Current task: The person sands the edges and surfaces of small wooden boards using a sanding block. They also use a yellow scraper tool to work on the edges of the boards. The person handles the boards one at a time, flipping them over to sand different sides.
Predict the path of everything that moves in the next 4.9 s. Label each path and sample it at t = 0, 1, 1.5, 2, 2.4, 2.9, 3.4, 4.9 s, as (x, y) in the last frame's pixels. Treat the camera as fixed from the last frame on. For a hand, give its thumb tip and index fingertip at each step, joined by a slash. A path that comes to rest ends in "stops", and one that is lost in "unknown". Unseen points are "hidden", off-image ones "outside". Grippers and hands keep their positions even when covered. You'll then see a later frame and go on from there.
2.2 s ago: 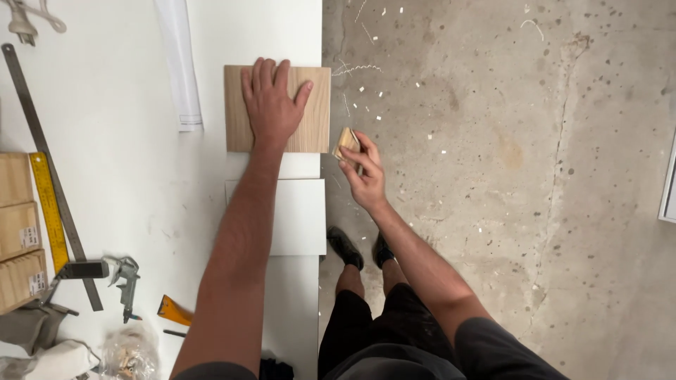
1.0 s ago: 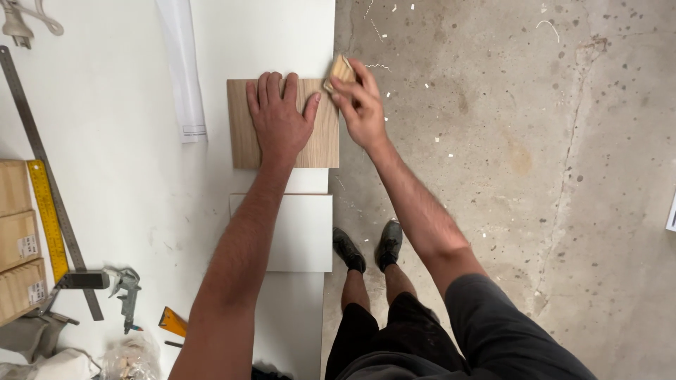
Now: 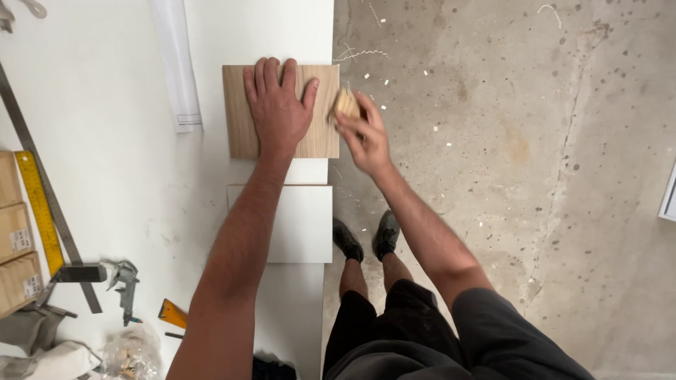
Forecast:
wooden sanding block: (344, 107) (337, 64) (338, 126) (342, 131) (342, 98) (340, 112) (332, 63) (375, 158)
small wood-grain board: (282, 112) (282, 111) (281, 112) (280, 112) (281, 112) (278, 108) (280, 113) (284, 85)
left hand: (315, 78)/(290, 63) (310, 77)/(289, 63) (305, 76)/(288, 64) (305, 77)/(288, 63) (306, 77)/(288, 63) (306, 72)/(286, 59) (307, 77)/(290, 62) (336, 54)/(321, 39)
right hand: (340, 128)/(338, 117) (328, 83)/(323, 77) (336, 145)/(331, 125) (340, 149)/(339, 146) (339, 118)/(336, 106) (333, 132)/(332, 118) (328, 86)/(320, 74) (371, 175)/(371, 161)

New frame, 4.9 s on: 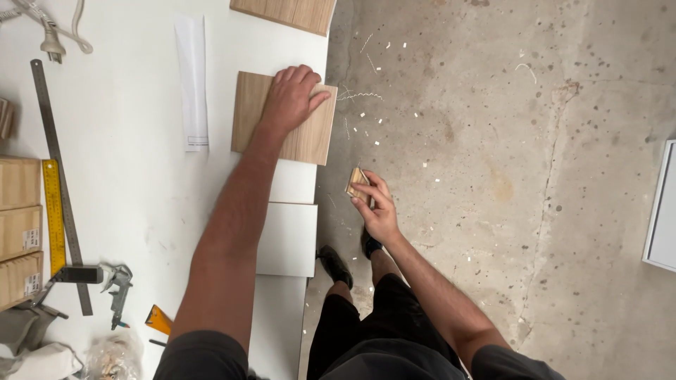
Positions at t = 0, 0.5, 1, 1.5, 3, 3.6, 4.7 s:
wooden sanding block: (358, 184) (334, 147) (336, 98) (334, 157) (334, 136) (335, 86) (330, 135)
left hand: (329, 96)/(317, 83) (311, 109)/(296, 91) (313, 107)/(297, 91) stops
right hand: (354, 198)/(354, 186) (329, 161)/(328, 151) (330, 115)/(330, 102) (329, 173)/(326, 164) (333, 134)/(329, 128) (332, 105)/(327, 93) (325, 143)/(318, 137)

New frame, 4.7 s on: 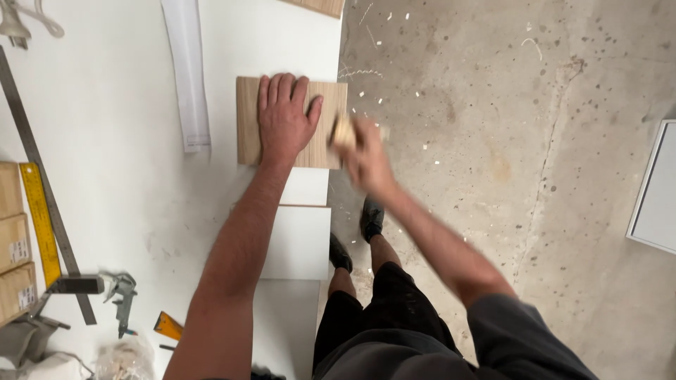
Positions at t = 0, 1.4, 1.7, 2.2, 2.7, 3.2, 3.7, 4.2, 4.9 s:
wooden sanding block: (343, 133) (345, 130) (348, 84) (338, 153) (372, 167) (349, 210) (323, 271) (391, 200) (362, 161)
small wood-grain board: (290, 122) (291, 123) (291, 122) (290, 122) (291, 125) (279, 158) (268, 244) stops
small wood-grain board: (316, 6) (316, 6) (316, 6) (316, 6) (316, 6) (316, 6) (316, 6) outside (310, 139)
left hand: (321, 96)/(305, 79) (318, 95)/(304, 78) (319, 95)/(305, 79) (316, 93)/(304, 77) (286, 97)/(272, 83) (259, 142)/(221, 125) (252, 198)/(221, 182) (321, 23)/outside (312, 98)/(304, 87)
right hand: (338, 142)/(331, 136) (340, 146)/(338, 137) (343, 104)/(344, 91) (332, 170)/(322, 163) (378, 152)/(368, 132) (345, 207)/(336, 171) (325, 279)/(320, 246) (409, 183)/(382, 175) (356, 175)/(356, 160)

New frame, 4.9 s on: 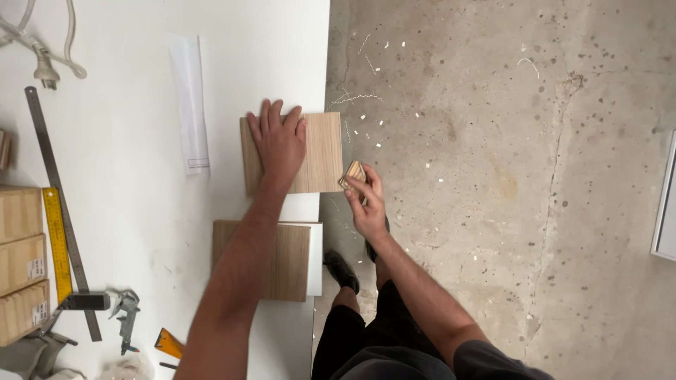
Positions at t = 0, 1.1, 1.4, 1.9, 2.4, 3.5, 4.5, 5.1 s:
wooden sanding block: (353, 176) (348, 124) (345, 139) (342, 142) (341, 161) (339, 162) (337, 163) (335, 112)
small wood-grain board: (293, 154) (284, 142) (282, 140) (282, 138) stops
left hand: (305, 119)/(297, 110) (320, 114)/(299, 100) (319, 114)/(298, 100) (317, 111)/(296, 98) stops
right hand: (348, 190)/(347, 175) (342, 138)/(339, 131) (340, 152)/(339, 144) (339, 160)/(335, 151) (337, 174)/(336, 170) (334, 178)/(329, 172) (333, 167)/(326, 163) (332, 127)/(321, 122)

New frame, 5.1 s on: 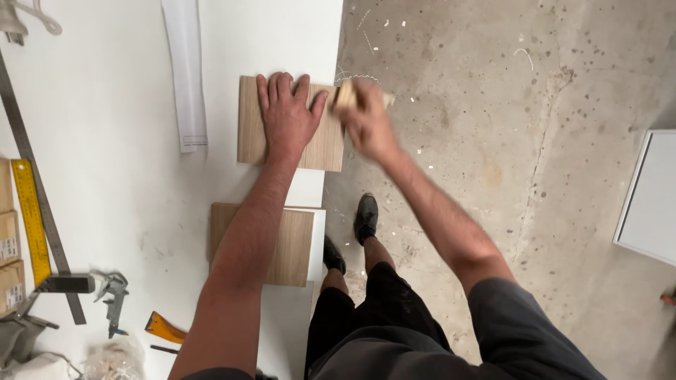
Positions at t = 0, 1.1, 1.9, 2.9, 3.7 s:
wooden sanding block: (346, 97) (381, 184) (355, 172) (351, 83) (352, 98)
left hand: (326, 92)/(304, 79) (332, 171)/(335, 139) (323, 93)/(306, 73) stops
right hand: (342, 113)/(331, 107) (375, 199)/(376, 188) (371, 163)/(366, 147) (342, 98)/(346, 85) (343, 113)/(344, 99)

